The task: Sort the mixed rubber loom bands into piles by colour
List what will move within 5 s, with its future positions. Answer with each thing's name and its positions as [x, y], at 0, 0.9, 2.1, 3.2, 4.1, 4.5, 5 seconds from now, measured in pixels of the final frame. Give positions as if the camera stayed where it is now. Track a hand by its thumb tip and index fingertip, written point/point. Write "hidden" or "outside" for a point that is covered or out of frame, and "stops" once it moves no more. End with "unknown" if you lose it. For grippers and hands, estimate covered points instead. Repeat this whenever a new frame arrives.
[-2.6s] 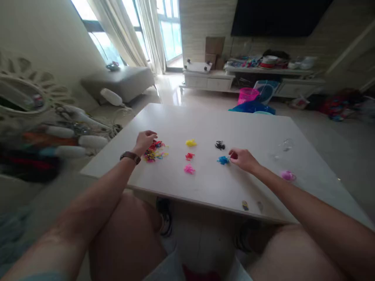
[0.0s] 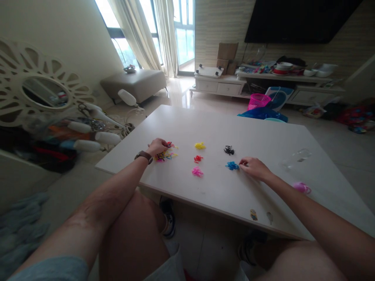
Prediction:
small bunch of mixed loom bands: hidden [166, 140] [169, 143] [216, 160] [224, 164] [225, 166] [225, 168]
blue loom band: hidden hidden hidden hidden [225, 165] [227, 165] [233, 162]
left hand: [168, 149]/[168, 147] [168, 142]/[167, 140] [172, 144]/[170, 141] [216, 159]/[216, 158] [224, 165]/[225, 163] [225, 165]/[225, 164] [227, 168]/[225, 167]
right hand: [241, 165]/[239, 166] [240, 165]/[239, 167] [239, 166]/[238, 168] [225, 167]/[219, 160] [230, 170]/[224, 171] [230, 168]/[227, 170] [234, 164]/[232, 165]

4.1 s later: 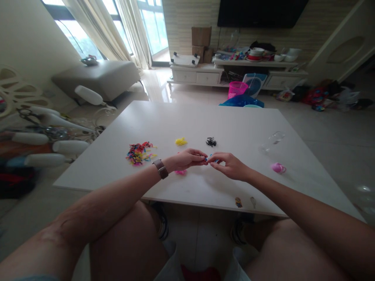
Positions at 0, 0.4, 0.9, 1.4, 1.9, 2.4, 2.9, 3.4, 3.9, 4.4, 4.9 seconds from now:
blue loom band: [207, 158] [209, 159] [214, 155] [218, 154] hidden hidden hidden hidden hidden hidden hidden
left hand: [206, 159]/[207, 157] [206, 160]/[207, 158] [208, 163]/[207, 161] [206, 160]/[206, 159] [206, 159]/[205, 159] [206, 158]/[206, 160] [202, 156]/[205, 158] [199, 158]/[205, 156] [195, 162]/[204, 154] [201, 159]/[206, 156] [203, 158]/[206, 156]
right hand: [211, 164]/[206, 166] [211, 162]/[209, 164] [215, 157]/[214, 158] [220, 156]/[218, 157] [213, 160]/[207, 157] [213, 160]/[209, 162] [217, 150]/[214, 142] [212, 156]/[208, 155] [210, 164]/[202, 163] [210, 162]/[202, 162] [216, 152]/[211, 151]

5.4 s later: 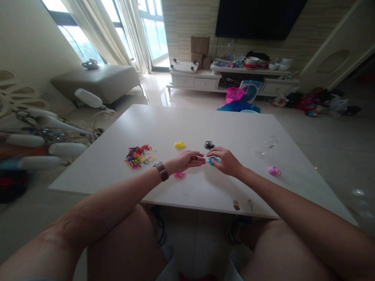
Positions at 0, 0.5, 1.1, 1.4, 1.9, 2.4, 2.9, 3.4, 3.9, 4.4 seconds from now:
small bunch of mixed loom bands: [203, 159] [203, 159] [197, 154] [178, 146] [175, 154] hidden hidden hidden hidden hidden
black loom band: hidden hidden [197, 154] [203, 150] [206, 149] [212, 145] hidden hidden hidden hidden
left hand: [199, 152]/[203, 156] [202, 154]/[203, 157] [198, 148]/[196, 151] [181, 146]/[179, 146] [175, 156]/[175, 155] [177, 154]/[176, 153] [152, 143]/[152, 142] [141, 156]/[141, 153] [141, 153]/[142, 151] [141, 149]/[142, 147]
right hand: [211, 158]/[205, 158] [209, 161]/[200, 158] [205, 165]/[195, 157] [210, 160]/[202, 153] [211, 160]/[203, 153] [214, 153]/[211, 146] [216, 152]/[213, 144] [217, 155]/[214, 148] stops

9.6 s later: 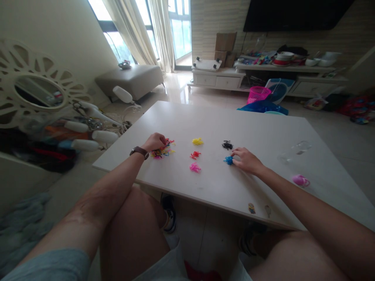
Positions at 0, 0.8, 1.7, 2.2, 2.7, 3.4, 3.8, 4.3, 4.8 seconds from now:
blue loom band: hidden [188, 143] [228, 157] [232, 158] hidden hidden hidden hidden hidden
black loom band: hidden hidden hidden hidden [211, 155] [213, 156] [231, 146] hidden hidden
red loom bands: hidden hidden [210, 151] [207, 152] [209, 157] [210, 159] [209, 159] [202, 150] [192, 151]
left hand: [165, 147]/[166, 145] [189, 144]/[186, 142] [211, 155]/[208, 151] [209, 154]/[206, 151] [212, 159]/[209, 155] [212, 162]/[211, 156] [213, 161]/[210, 157] [205, 150]/[201, 148] [193, 152]/[193, 151]
right hand: [233, 159]/[231, 159] [225, 162]/[218, 153] [232, 157]/[227, 155] [236, 159]/[232, 160] [224, 167]/[214, 162] [222, 169]/[210, 160] [234, 156]/[230, 148] [236, 153]/[233, 147] [240, 158]/[238, 153]

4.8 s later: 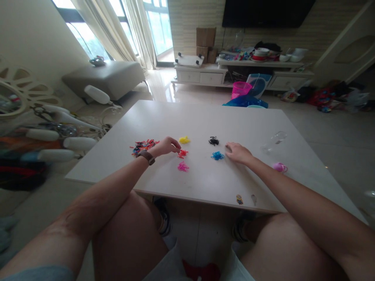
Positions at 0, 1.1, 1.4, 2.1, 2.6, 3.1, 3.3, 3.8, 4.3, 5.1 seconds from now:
small bunch of mixed loom bands: hidden hidden hidden hidden hidden hidden hidden hidden [150, 142] [162, 142]
left hand: [180, 151]/[180, 150] [181, 152]/[182, 151] [181, 152]/[182, 149] [181, 157]/[185, 152] [182, 158]/[184, 152] [154, 144]/[151, 142] [152, 150]/[150, 148] [153, 144]/[150, 143] [154, 145]/[150, 141] [166, 142]/[163, 139]

